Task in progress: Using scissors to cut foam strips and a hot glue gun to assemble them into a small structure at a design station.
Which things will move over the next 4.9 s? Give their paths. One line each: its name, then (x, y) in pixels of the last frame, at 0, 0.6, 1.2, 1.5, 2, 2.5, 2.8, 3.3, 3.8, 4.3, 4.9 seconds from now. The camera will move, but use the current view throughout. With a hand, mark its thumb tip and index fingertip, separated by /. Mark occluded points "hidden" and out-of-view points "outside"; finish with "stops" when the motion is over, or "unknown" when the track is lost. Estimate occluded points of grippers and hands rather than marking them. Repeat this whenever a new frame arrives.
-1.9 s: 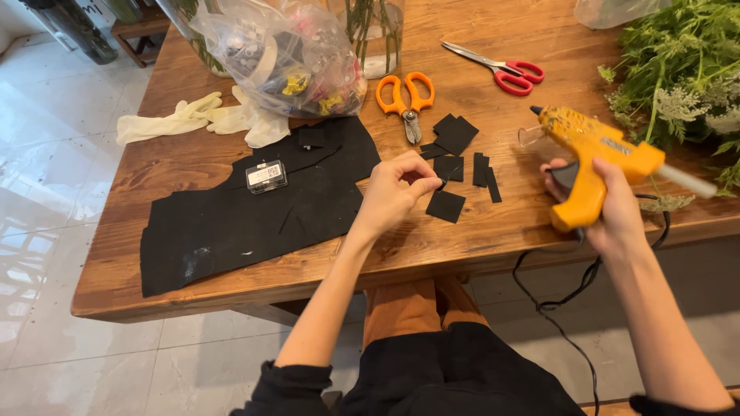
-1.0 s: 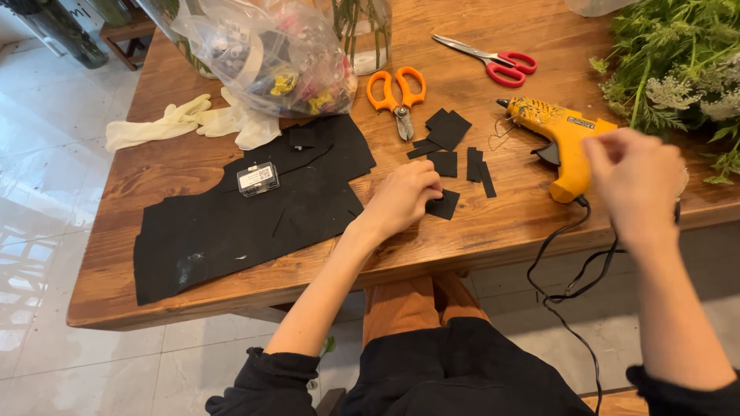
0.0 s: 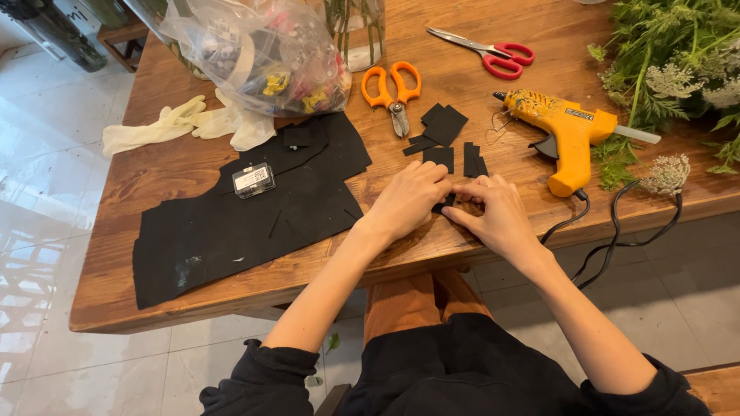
black foam square: (443, 202) (444, 204) (445, 203) (447, 202) (445, 203) (441, 200) (433, 205) (413, 180) (455, 177) (442, 167) (437, 167)
left hand: (444, 195)/(436, 199) (440, 200)/(438, 199) (425, 207)/(453, 189) (418, 212)/(447, 195) (419, 210)/(448, 195) (423, 206)/(440, 195) (430, 204)/(429, 205) (398, 180)/(407, 179) (430, 177)/(440, 176) (427, 170)/(432, 159) (425, 179)/(427, 163)
right hand: (447, 213)/(451, 192) (447, 214)/(452, 192) (447, 215)/(451, 192) (446, 215)/(449, 192) (445, 209)/(448, 192) (445, 180)/(448, 178) (461, 137)/(464, 138) (463, 173)/(446, 163) (455, 168)/(439, 171) (478, 128)/(441, 161) (443, 179)/(433, 162)

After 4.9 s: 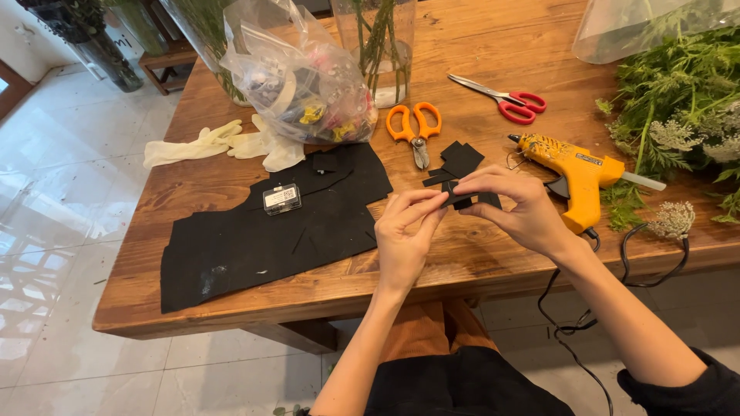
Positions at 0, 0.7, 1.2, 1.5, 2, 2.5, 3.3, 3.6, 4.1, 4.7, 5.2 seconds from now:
red-handled scissors: (503, 98) (503, 98) (503, 98) (503, 98) (503, 98) (502, 95) (596, 76) (529, 167) (549, 183) (484, 309) (478, 295)
black foam square: (459, 196) (458, 201) (459, 208) (459, 211) (440, 198) (409, 169) (423, 181) (469, 241) (480, 231) (448, 221) (444, 231)
left hand: (445, 207)/(448, 193) (462, 212)/(455, 197) (470, 218)/(460, 214) (469, 212)/(461, 213) (441, 197)/(441, 196) (409, 170)/(411, 177) (426, 181)/(428, 177) (479, 251)/(477, 216) (489, 238)/(487, 227) (451, 224)/(456, 224) (448, 232)/(454, 235)
right hand: (461, 209)/(453, 193) (469, 208)/(460, 197) (473, 200)/(461, 201) (470, 210)/(459, 206) (468, 180)/(455, 185) (514, 109)/(522, 98) (555, 127)/(580, 129) (491, 230)/(509, 223) (494, 226)/(507, 219) (498, 340)/(466, 343) (486, 324)/(469, 335)

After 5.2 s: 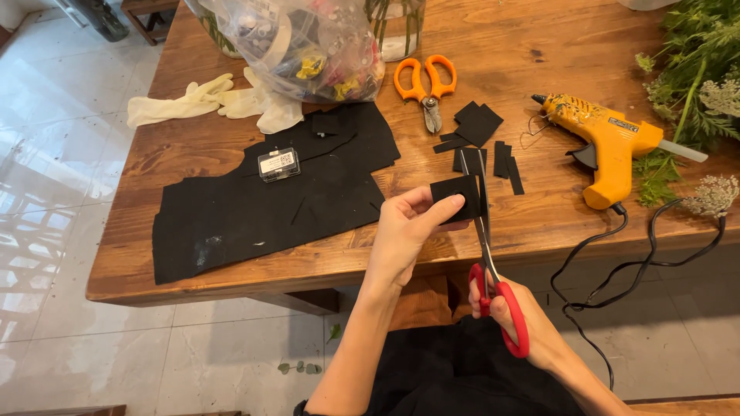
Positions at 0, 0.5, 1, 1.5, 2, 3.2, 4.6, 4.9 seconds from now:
red-handled scissors: (489, 268) (489, 271) (482, 275) (473, 272) (476, 273) (481, 270) (476, 274) (472, 268)
black foam square: (456, 199) (454, 201) (442, 205) (428, 204) (416, 211) (433, 205) (430, 213) (434, 226)
left hand: (461, 199)/(467, 203) (459, 202)/(465, 199) (446, 203)/(453, 203) (434, 207)/(425, 214) (424, 214)/(412, 203) (441, 204)/(425, 185) (437, 212)/(419, 194) (440, 225)/(419, 205)
right hand: (496, 298)/(476, 306) (491, 298)/(482, 313) (474, 294)/(478, 316) (472, 284)/(476, 319) (513, 308)/(486, 329) (485, 297)/(486, 319) (484, 297)/(487, 325) (487, 292)/(485, 319)

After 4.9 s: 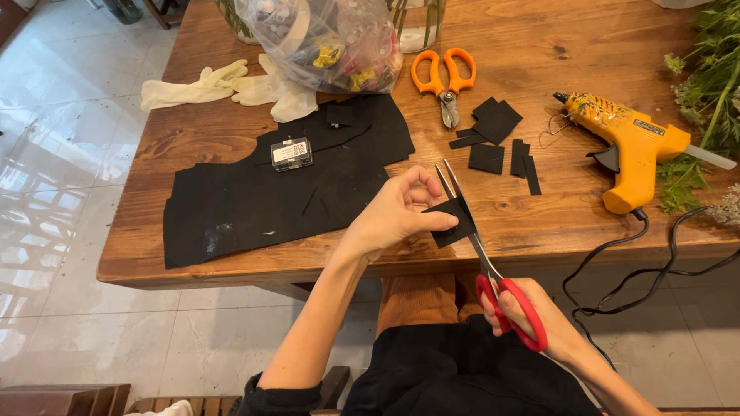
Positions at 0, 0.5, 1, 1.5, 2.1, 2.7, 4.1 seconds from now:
red-handled scissors: (487, 267) (484, 269) (521, 195) (595, 199) (491, 259) (491, 255) (478, 266)
black foam square: (449, 222) (447, 221) (455, 252) (487, 202) (459, 193) (463, 193) (450, 213)
left hand: (455, 221)/(434, 200) (450, 219)/(427, 198) (459, 264)/(459, 214) (498, 217)/(489, 206) (468, 190)/(454, 205) (473, 192)/(468, 199) (458, 209)/(451, 222)
right hand: (499, 291)/(494, 319) (485, 285)/(498, 317) (478, 252)/(487, 244) (503, 218)/(527, 218) (508, 296)/(476, 301) (500, 289)/(481, 301) (477, 278)/(481, 314)

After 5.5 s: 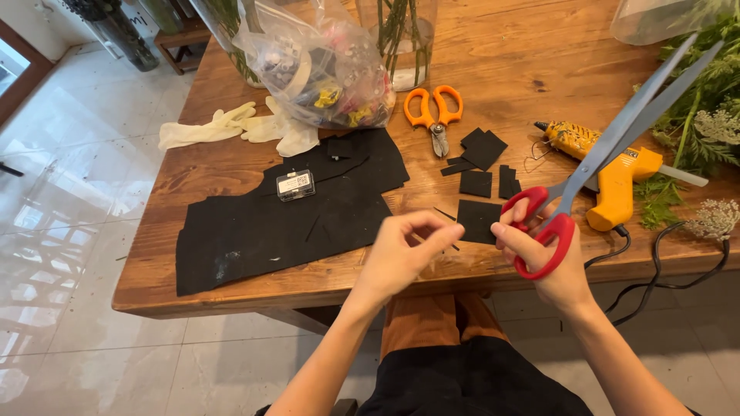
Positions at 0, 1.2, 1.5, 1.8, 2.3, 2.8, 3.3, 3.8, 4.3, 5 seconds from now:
red-handled scissors: (570, 188) (505, 252) (503, 252) (501, 255) (490, 264) (462, 273) (452, 282) (481, 283) (474, 258) (485, 229)
black foam square: (479, 222) (487, 198) (484, 196) (482, 198) (467, 203) (435, 228) (421, 236) (420, 178) (485, 107) (492, 102)
left hand: (466, 228)/(460, 233) (473, 213)/(477, 227) (471, 211)/(475, 226) (471, 213)/(474, 228) (455, 218)/(460, 235) (429, 241)/(433, 258) (417, 247)/(421, 262) (409, 192)/(414, 204) (471, 106)/(468, 114) (462, 175)/(479, 170)
right hand: (495, 226)/(516, 220) (517, 291)/(484, 303) (514, 290)/(483, 303) (506, 289)/(483, 305) (489, 292)/(480, 313) (467, 292)/(459, 322) (450, 295)/(456, 330) (476, 305)/(497, 326) (478, 278)/(510, 283) (505, 257)/(510, 231)

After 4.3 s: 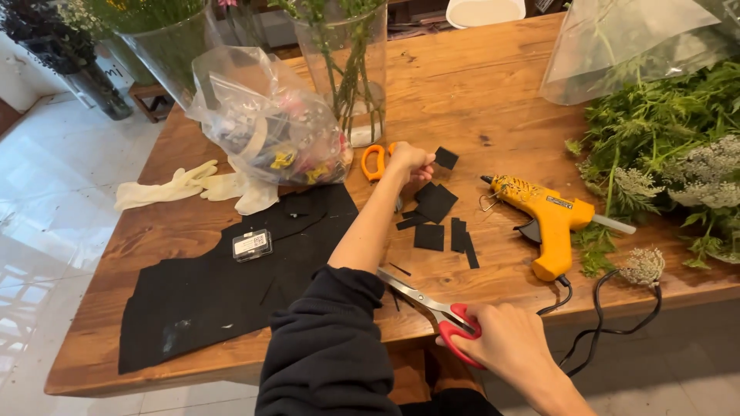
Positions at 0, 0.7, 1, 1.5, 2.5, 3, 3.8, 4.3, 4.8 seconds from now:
yellow hot glue gun: (548, 214) (548, 214) (548, 214) (548, 214) (587, 178) (555, 213) (558, 211) (585, 189) (562, 205)
red-handled scissors: (442, 312) (450, 281) (448, 284) stops
black foam strip: (456, 233) (456, 233) (456, 233) (473, 229) (409, 182) (435, 185) (435, 186) (439, 186) (451, 205)
left hand: (433, 157)/(431, 164) (428, 226)/(443, 220) (427, 207)/(438, 204) (464, 223)/(466, 211) (398, 182)/(398, 187) (427, 179)/(420, 193) (428, 181)/(420, 193) (428, 184)/(424, 192) (442, 219)/(442, 220)
right hand: (447, 332)/(479, 335) (472, 309)/(475, 282) (467, 310)/(477, 287) (466, 311)/(476, 284) (570, 231)/(585, 221) (541, 268)/(528, 232) (543, 265)/(533, 236) (569, 230)/(565, 211) (589, 214)/(607, 206)

